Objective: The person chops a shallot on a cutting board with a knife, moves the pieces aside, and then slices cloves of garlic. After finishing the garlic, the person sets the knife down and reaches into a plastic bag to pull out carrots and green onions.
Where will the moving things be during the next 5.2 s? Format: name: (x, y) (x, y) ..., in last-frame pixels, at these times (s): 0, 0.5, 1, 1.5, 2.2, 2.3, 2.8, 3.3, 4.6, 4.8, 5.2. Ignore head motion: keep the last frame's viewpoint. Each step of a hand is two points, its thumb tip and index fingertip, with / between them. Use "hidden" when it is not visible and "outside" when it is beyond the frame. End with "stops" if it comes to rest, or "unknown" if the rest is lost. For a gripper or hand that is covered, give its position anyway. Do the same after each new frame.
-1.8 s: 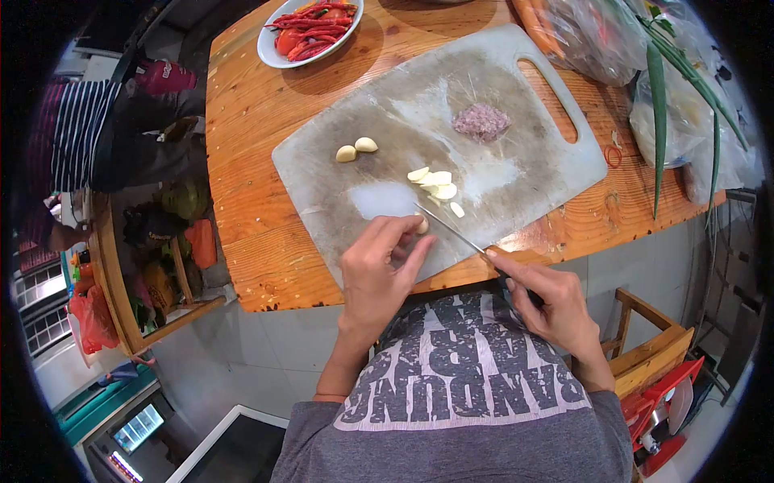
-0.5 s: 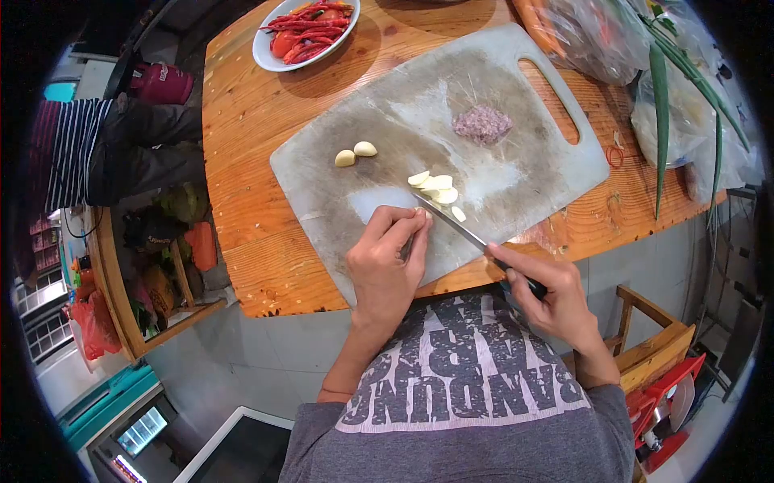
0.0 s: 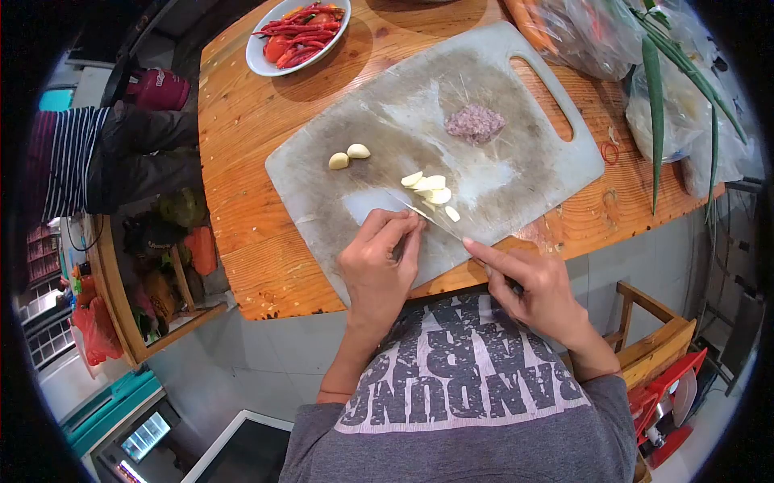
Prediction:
black-handled kitchen knife: (460, 240) (474, 246) (454, 236) (472, 242) (474, 245) (475, 245) (478, 246) (475, 246) (474, 248) (475, 249) (460, 240)
right hand: (495, 276)/(469, 241) (512, 280)/(490, 246) (490, 268)/(467, 237) (510, 273)/(490, 243) (512, 274)/(490, 244) (513, 274)/(491, 245) (515, 275)/(494, 244) (511, 275)/(490, 244) (513, 285)/(490, 247) (513, 286)/(489, 247) (494, 281)/(470, 238)

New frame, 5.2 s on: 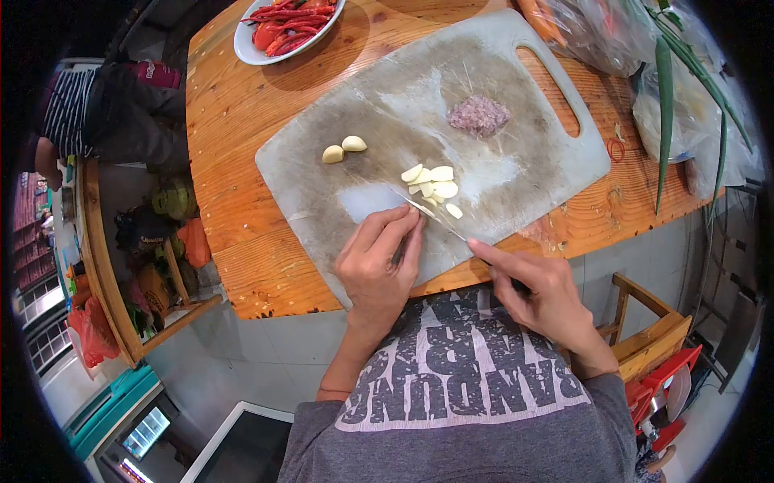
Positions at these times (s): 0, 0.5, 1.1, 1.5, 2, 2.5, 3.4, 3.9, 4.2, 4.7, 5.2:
black-handled kitchen knife: (461, 238) (474, 241) (458, 235) (459, 239) (477, 237) (463, 226) (469, 232) (464, 229) (452, 224) (463, 231) (463, 236)
right hand: (495, 280)/(472, 237) (513, 278)/(492, 243) (496, 273)/(473, 236) (499, 275)/(475, 243) (509, 271)/(489, 236) (499, 261)/(478, 227) (508, 259)/(485, 231) (499, 259)/(479, 228) (486, 257)/(465, 228) (498, 261)/(476, 231) (497, 265)/(475, 234)

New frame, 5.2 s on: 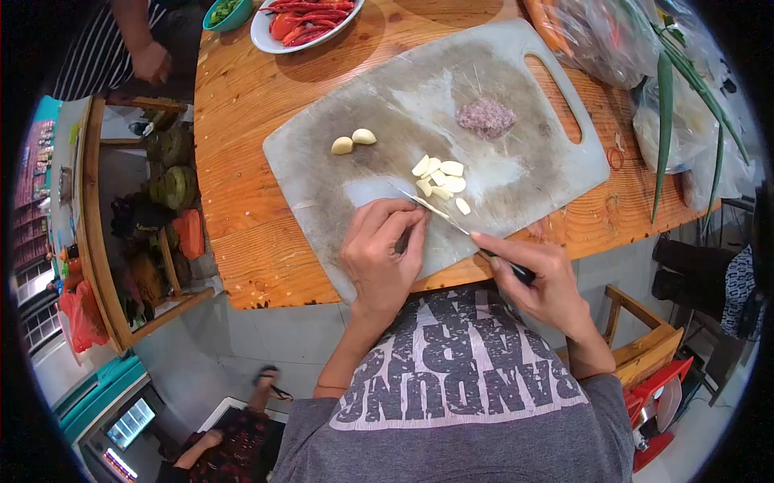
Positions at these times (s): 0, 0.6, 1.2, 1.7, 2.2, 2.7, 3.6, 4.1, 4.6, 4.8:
black-handled kitchen knife: (466, 233) (472, 223) (501, 236) (537, 221) (518, 233) (477, 234) (480, 237) (482, 243) (483, 245) (468, 234)
peeled garlic clove: (364, 136) (364, 136) (364, 136) (364, 136) (367, 138) (399, 208) (412, 203) stops
left hand: (418, 220)/(417, 213) (431, 230)/(431, 218) (433, 201)/(436, 190) (385, 195)/(392, 170) (360, 148)/(363, 127) (402, 219)/(389, 201) (404, 218)/(407, 199) (413, 217)/(419, 201) stops
right hand: (498, 263)/(478, 231) (507, 255)/(502, 215) (537, 267)/(538, 241) (565, 262)/(571, 238) (546, 265)/(545, 240) (511, 267)/(495, 234) (509, 280)/(495, 236) (511, 291)/(493, 247) (516, 287)/(495, 245) (503, 273)/(480, 231)

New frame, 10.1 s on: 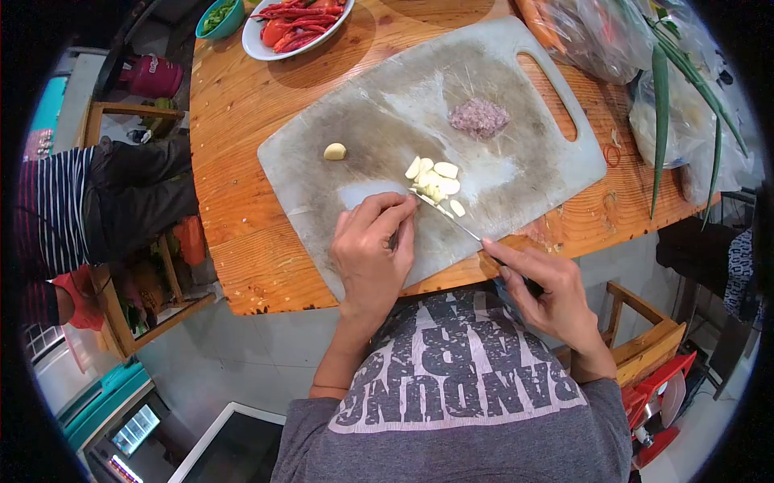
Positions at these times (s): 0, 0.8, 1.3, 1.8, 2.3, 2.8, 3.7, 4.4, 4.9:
black-handled kitchen knife: (475, 238) (477, 234) (463, 227) (473, 235) (459, 225) (472, 234) stops
right hand: (507, 275)/(487, 237) (508, 269)/(489, 232) (495, 260)/(475, 226) (507, 268)/(486, 233) (493, 257)/(472, 223) (507, 267)/(486, 234) (502, 266)/(483, 236) (509, 257)/(488, 226) (506, 267)/(487, 233)

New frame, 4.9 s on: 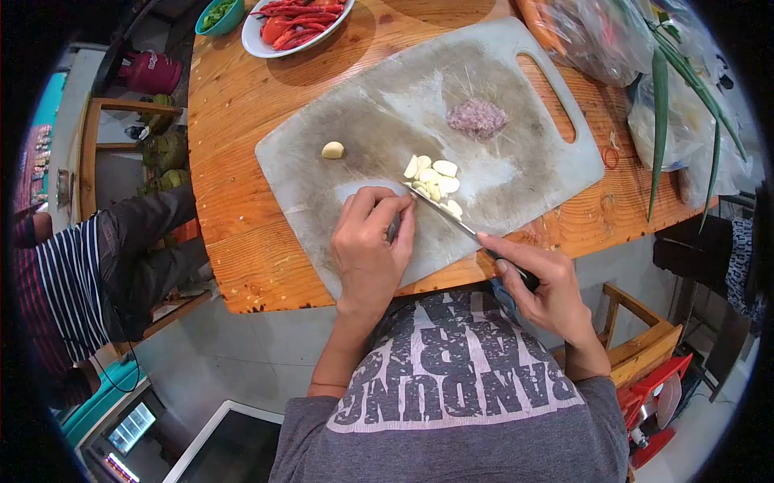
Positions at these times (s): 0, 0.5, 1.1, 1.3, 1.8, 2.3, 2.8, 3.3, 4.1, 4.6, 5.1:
black-handled kitchen knife: (470, 233) (468, 224) (470, 225) (468, 234) (476, 229) (479, 214) (510, 222) (524, 263) (505, 223) (486, 241) (637, 188)
peeled garlic clove: (333, 150) (333, 150) (333, 150) (333, 150) (333, 150) (333, 150) (333, 150) (333, 150) (371, 188) (392, 205) (391, 204)
left hand: (405, 207)/(406, 201) (403, 207)/(401, 204) (401, 207)/(399, 204) (403, 207)/(401, 204) (408, 205)/(405, 198) (456, 226)/(464, 199) (438, 204)/(453, 186) (358, 185)/(371, 160) (374, 195)/(365, 181) (392, 220)/(389, 193) (267, 217)/(240, 183)
right hand: (503, 267)/(485, 233) (498, 260)/(481, 225) (501, 258)/(482, 225) (502, 267)/(484, 233) (500, 262)/(489, 227) (510, 250)/(511, 228) (546, 265)/(550, 244) (562, 282)/(556, 261) (536, 239)/(530, 222) (525, 272)/(509, 238) (588, 196)/(573, 208)

